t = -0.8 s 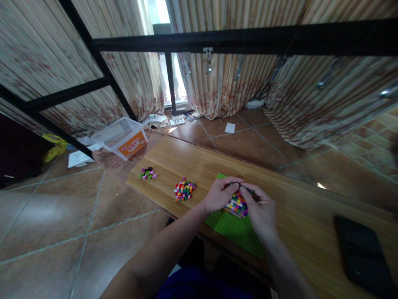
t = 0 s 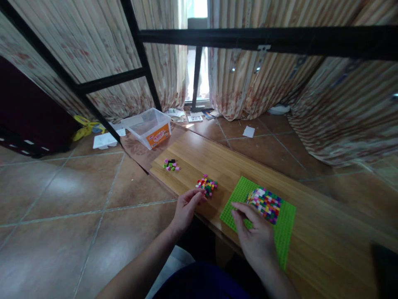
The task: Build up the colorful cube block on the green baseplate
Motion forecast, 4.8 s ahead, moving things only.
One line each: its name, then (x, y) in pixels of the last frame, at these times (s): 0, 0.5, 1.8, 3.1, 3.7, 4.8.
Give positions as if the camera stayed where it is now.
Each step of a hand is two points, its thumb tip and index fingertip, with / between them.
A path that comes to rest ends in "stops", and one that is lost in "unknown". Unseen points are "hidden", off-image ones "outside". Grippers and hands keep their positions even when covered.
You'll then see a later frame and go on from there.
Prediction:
left hand: (203, 193)/(207, 193) (197, 196)/(199, 192) (246, 191)/(251, 185) (266, 187)/(273, 187) stops
right hand: (236, 212)/(232, 207) (211, 196)/(210, 195) (273, 198)/(268, 191) (275, 196)/(275, 193) (276, 198)/(274, 194) (273, 199)/(270, 200)

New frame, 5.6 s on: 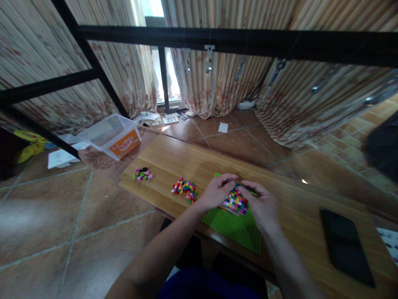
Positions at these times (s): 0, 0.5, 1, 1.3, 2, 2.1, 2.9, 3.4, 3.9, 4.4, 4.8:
left hand: (235, 183)/(239, 180) (234, 184)/(240, 181) (223, 179)/(227, 177) (188, 200)/(192, 196) (188, 204)/(193, 201) (188, 204)/(193, 201) (201, 195)/(204, 189) (235, 183)/(240, 178) (236, 184)/(242, 179) stops
right hand: (239, 186)/(240, 183) (237, 187)/(238, 183) (252, 185)/(250, 181) (273, 210)/(270, 206) (193, 203)/(190, 203) (194, 202)/(190, 204) (250, 196)/(246, 191) (246, 196)/(240, 185) (244, 194)/(242, 184) (243, 188)/(243, 182) (241, 188)/(242, 183)

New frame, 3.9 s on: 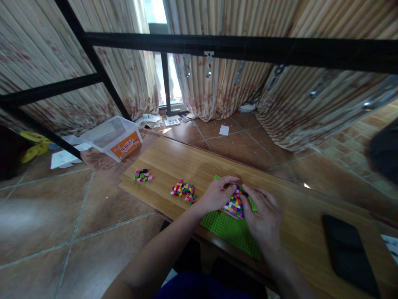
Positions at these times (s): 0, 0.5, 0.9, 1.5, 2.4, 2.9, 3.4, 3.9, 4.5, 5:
small green brick: hidden hidden hidden hidden hidden hidden (212, 226) (252, 200) (239, 192) hidden
left hand: (236, 187)/(242, 182) (234, 184)/(241, 182) (234, 185)/(242, 183) (234, 185)/(242, 184) (174, 192)/(175, 184) (180, 200)/(183, 185) (178, 200)/(183, 183) (204, 193)/(207, 183) (235, 187)/(242, 184) (236, 187)/(242, 185)
right hand: (244, 197)/(242, 187) (243, 191)/(243, 185) (240, 192)/(242, 186) (240, 190)/(239, 187) (201, 231)/(197, 226) (191, 206)/(191, 206) (209, 226)/(206, 221) (254, 204)/(251, 200) (245, 196)/(239, 194) (253, 195)/(253, 190)

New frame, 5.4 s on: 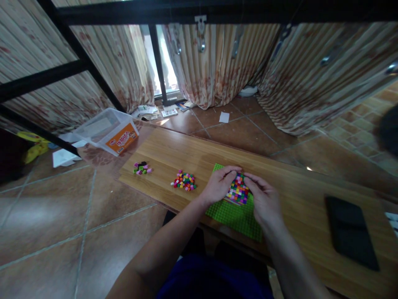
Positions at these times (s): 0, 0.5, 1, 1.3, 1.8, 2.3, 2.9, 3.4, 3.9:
small teal-green brick: hidden hidden hidden hidden hidden hidden (255, 199) (246, 180) (245, 178)
left hand: (235, 172)/(243, 172) (235, 172)/(244, 173) (229, 168)/(234, 167) (185, 172)/(186, 167) (178, 181)/(182, 174) (178, 181)/(181, 174) (179, 180)/(181, 174) (206, 169)/(209, 164) (240, 171)/(244, 166)
right hand: (244, 179)/(243, 175) (243, 178)/(242, 175) (256, 177)/(251, 173) (274, 196)/(266, 191) (198, 195)/(193, 191) (196, 191)/(191, 191) (255, 202)/(253, 196) (251, 184)/(247, 181) (247, 183)/(244, 178)

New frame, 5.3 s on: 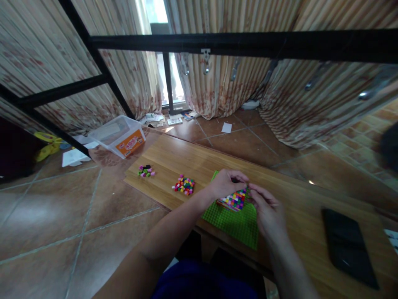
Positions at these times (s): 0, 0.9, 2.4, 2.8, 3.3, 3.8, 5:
small magenta brick: hidden hidden (244, 201) (250, 196) (250, 191) (245, 190) hidden
left hand: (247, 187)/(250, 184) (178, 181)/(179, 179) (183, 187)/(184, 181) (219, 186)/(223, 180) (238, 182)/(244, 177) (237, 189)/(248, 183) (246, 187)/(252, 187)
right hand: (251, 191)/(249, 186) (209, 218)/(206, 213) (243, 204)/(246, 200) (248, 197)/(248, 194) (250, 191)/(246, 189) (246, 188)/(246, 187) (248, 188)/(246, 188)

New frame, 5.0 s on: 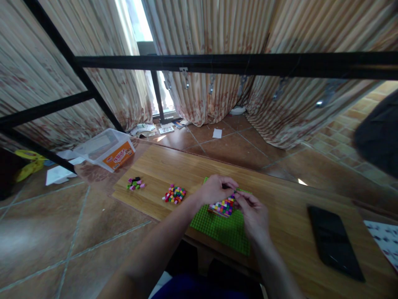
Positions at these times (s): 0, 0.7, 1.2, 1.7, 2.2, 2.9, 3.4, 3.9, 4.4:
small red brick: hidden hidden hidden hidden hidden hidden (202, 210) (238, 204) hidden
left hand: (234, 193)/(240, 192) (234, 194)/(240, 196) (235, 196)/(240, 195) (235, 197)/(240, 192) (167, 197)/(170, 189) (168, 205)/(172, 189) (173, 200)/(176, 190) (199, 201)/(205, 194) (208, 192)/(214, 191)
right hand: (236, 194)/(235, 193) (235, 194)/(235, 195) (235, 194)/(236, 195) (240, 196)/(243, 196) (188, 218)/(188, 214) (179, 202)/(176, 204) (206, 213)/(202, 211) (241, 203)/(241, 201) (216, 194)/(211, 191)

